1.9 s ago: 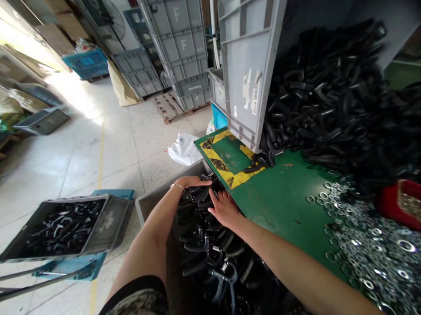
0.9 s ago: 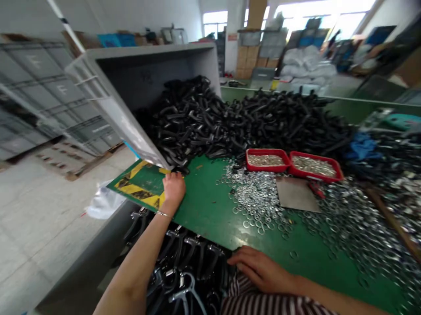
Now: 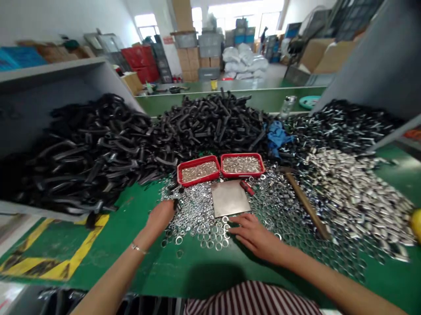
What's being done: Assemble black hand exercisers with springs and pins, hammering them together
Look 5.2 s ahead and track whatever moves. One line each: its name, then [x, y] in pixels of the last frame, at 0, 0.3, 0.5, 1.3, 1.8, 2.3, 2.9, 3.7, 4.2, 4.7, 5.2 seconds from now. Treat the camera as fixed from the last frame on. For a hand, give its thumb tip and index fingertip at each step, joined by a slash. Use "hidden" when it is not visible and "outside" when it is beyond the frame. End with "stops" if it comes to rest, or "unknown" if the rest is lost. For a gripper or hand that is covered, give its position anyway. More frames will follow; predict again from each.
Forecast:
black straight-topped exerciser handle: [176, 205] [177, 210] [179, 212] [222, 191] [226, 190] [230, 190] [218, 183] [229, 186] [217, 185] [222, 191] [228, 198]
silver spring cylinder: hidden hidden hidden [265, 174] [237, 187] [241, 181] [236, 182] [238, 176] [236, 177] [233, 183] [232, 188]
left hand: [173, 209]/[175, 209] [175, 212]/[174, 214] [179, 212]/[180, 213] [227, 182]/[224, 180] [234, 188]/[233, 186] [233, 193]/[234, 187] [222, 187]/[219, 179] [230, 188]/[231, 184] [221, 188]/[220, 178] unknown
right hand: [239, 237]/[228, 233] [304, 194]/[296, 191] [285, 186]/[278, 186] [268, 174]/[267, 175] [240, 185]/[240, 185] [240, 182]/[239, 183] [235, 185]/[235, 182] [238, 178]/[238, 178] [235, 179]/[234, 177] [233, 186]/[232, 184] [230, 186]/[230, 188]

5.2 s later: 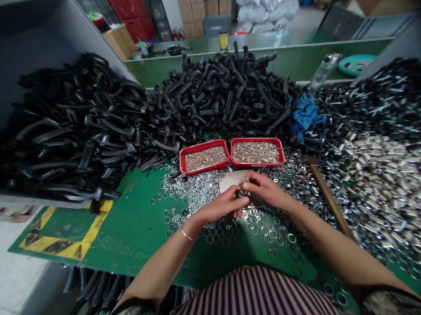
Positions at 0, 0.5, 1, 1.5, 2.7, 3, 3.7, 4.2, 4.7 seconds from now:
black straight-topped exerciser handle: [239, 195] [220, 178] [233, 178] [238, 183] [235, 186] [239, 185] [231, 174] stops
silver spring cylinder: [244, 184] [215, 165] [222, 171] [230, 176] [222, 167] [225, 165] stops
adjusting screw with black knob: hidden hidden hidden hidden [336, 150] [252, 168] [241, 174] [239, 176] [238, 179]
left hand: [249, 200]/[250, 192] [222, 168]/[222, 171] [230, 169]/[234, 170] [235, 176]/[237, 176] [231, 164]/[231, 169] [235, 163]/[238, 168] [233, 165]/[234, 168] [232, 167]/[233, 169] [233, 169]/[234, 171]
right hand: [242, 182]/[242, 183] [235, 219]/[237, 221] [242, 175]/[238, 174] [239, 186]/[241, 182] [327, 151]/[335, 151] [261, 168]/[262, 161] [241, 178]/[242, 178] [240, 170]/[240, 191] [237, 180]/[239, 193]

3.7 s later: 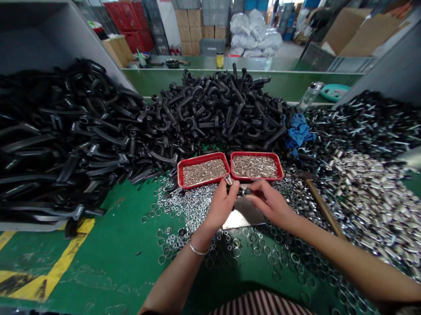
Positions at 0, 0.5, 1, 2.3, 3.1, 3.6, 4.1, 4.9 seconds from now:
black straight-topped exerciser handle: [237, 192] [235, 193] [235, 194] [237, 197] [242, 204] [247, 204] [248, 216] [240, 210]
silver spring cylinder: [229, 180] [229, 181] [231, 183] [231, 184] [238, 194] [232, 193] [248, 201] [249, 200]
adjusting screw with black knob: [246, 192] [244, 193] [242, 196] [245, 198] [246, 203] [249, 205] hidden hidden
left hand: [238, 181]/[238, 184] [237, 184]/[237, 185] [238, 186]/[237, 188] [239, 186]/[240, 189] [242, 193]/[242, 192] [239, 193]/[240, 193] [253, 205]/[249, 202] [249, 173]/[250, 174]
right hand: [247, 196]/[247, 195] [244, 187]/[244, 209] [241, 198]/[243, 211] [240, 202]/[244, 207] [245, 200]/[243, 220] [245, 209]/[249, 212] [255, 218]/[258, 222] [317, 198]/[318, 192]

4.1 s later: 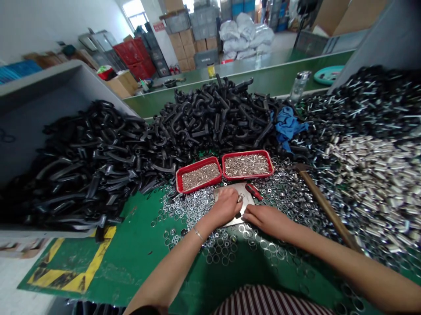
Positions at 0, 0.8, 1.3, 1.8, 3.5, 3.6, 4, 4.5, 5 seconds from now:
black straight-topped exerciser handle: [237, 213] [230, 208] [233, 209] [230, 208] [245, 184] [245, 185] [241, 188] [237, 201] [238, 201]
black hooked exerciser handle: hidden hidden hidden hidden hidden hidden [200, 152] [230, 207] [232, 206]
wooden-handled hammer: [324, 204] [320, 196] [331, 202] [261, 202] [295, 190] stops
silver spring cylinder: [239, 199] [240, 198] [240, 198] [239, 200] [250, 169] [248, 169] [244, 172] [238, 181] [241, 185]
left hand: [243, 202]/[240, 200] [235, 173]/[236, 174] [231, 197]/[231, 200] [240, 217]/[232, 190] unknown
right hand: [244, 215]/[249, 218] [310, 189]/[312, 183] [290, 188]/[290, 187] [261, 211]/[252, 199] [249, 166]/[246, 172] [248, 166]/[245, 172] [242, 170]/[243, 177] [237, 182]/[240, 188] [240, 185]/[241, 189]

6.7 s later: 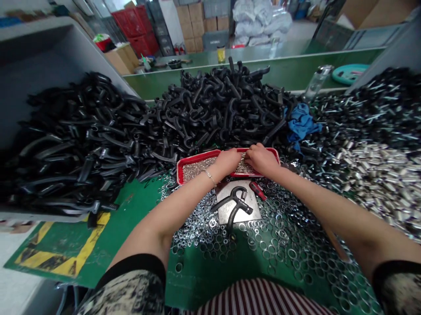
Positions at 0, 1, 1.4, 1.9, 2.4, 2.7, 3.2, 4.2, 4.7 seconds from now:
black straight-topped exerciser handle: [232, 201] [232, 201] [230, 211] [236, 213] [243, 213] [243, 212] [229, 209] [227, 206] [229, 206]
black hooked exerciser handle: [234, 208] [233, 197] [231, 196] [238, 192] [237, 192] [236, 192] [244, 204] [244, 207] [246, 214]
wooden-handled hammer: [322, 219] [322, 219] [322, 219] [312, 205] [295, 196] [271, 200] [330, 204] [320, 198] [320, 198]
red-handled screwdriver: [258, 191] [258, 191] [258, 191] [258, 191] [258, 191] [258, 191] [258, 191] [247, 182] [239, 175]
silver spring cylinder: [243, 195] [243, 195] [242, 195] [243, 197] [243, 197] [239, 195] [232, 191] [229, 189] [228, 189]
left hand: [237, 158]/[237, 159] [233, 184]/[231, 184] [227, 193]/[225, 193] [238, 197]/[234, 198] [238, 216]/[240, 200] [238, 213]/[239, 199] [231, 204]/[227, 190] [234, 206]/[229, 193] [234, 205]/[230, 193]
right hand: [247, 159]/[248, 159] [246, 184]/[249, 187] [243, 188]/[246, 190] [292, 189]/[299, 182] [285, 200]/[285, 196] [268, 203]/[271, 206] [291, 179]/[293, 180] [241, 184]/[244, 183] [233, 180]/[228, 179]

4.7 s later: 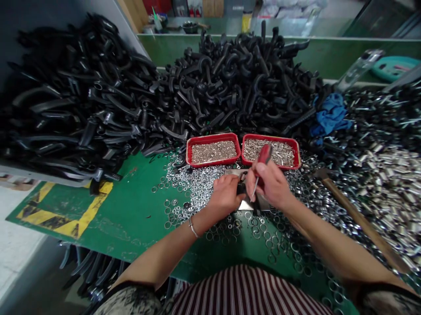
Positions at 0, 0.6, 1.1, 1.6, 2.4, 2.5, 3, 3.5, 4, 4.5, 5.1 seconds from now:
wooden-handled hammer: [355, 215] [355, 215] [355, 215] [355, 215] [355, 215] [355, 215] [355, 215] [355, 215] [351, 200] [292, 194] [277, 190]
red-handled screwdriver: [262, 161] hidden hidden hidden hidden hidden [289, 181] stops
left hand: [246, 193]/[242, 180] [204, 152]/[203, 154] [204, 148]/[203, 149] [245, 183]/[242, 185] [243, 188]/[244, 186] [243, 186]/[244, 184] [202, 148]/[202, 148] [206, 145]/[208, 145] [224, 161]/[228, 161] [230, 175]/[230, 173] [240, 169]/[241, 172]
right hand: [255, 166]/[246, 165] [255, 159]/[255, 161] [222, 149]/[224, 149] [221, 153]/[220, 154] [226, 142]/[225, 144] [238, 146]/[238, 147] [248, 184]/[247, 187] [246, 187]/[242, 187] [340, 199]/[351, 206] [282, 201]/[278, 193] [275, 199]/[272, 196]

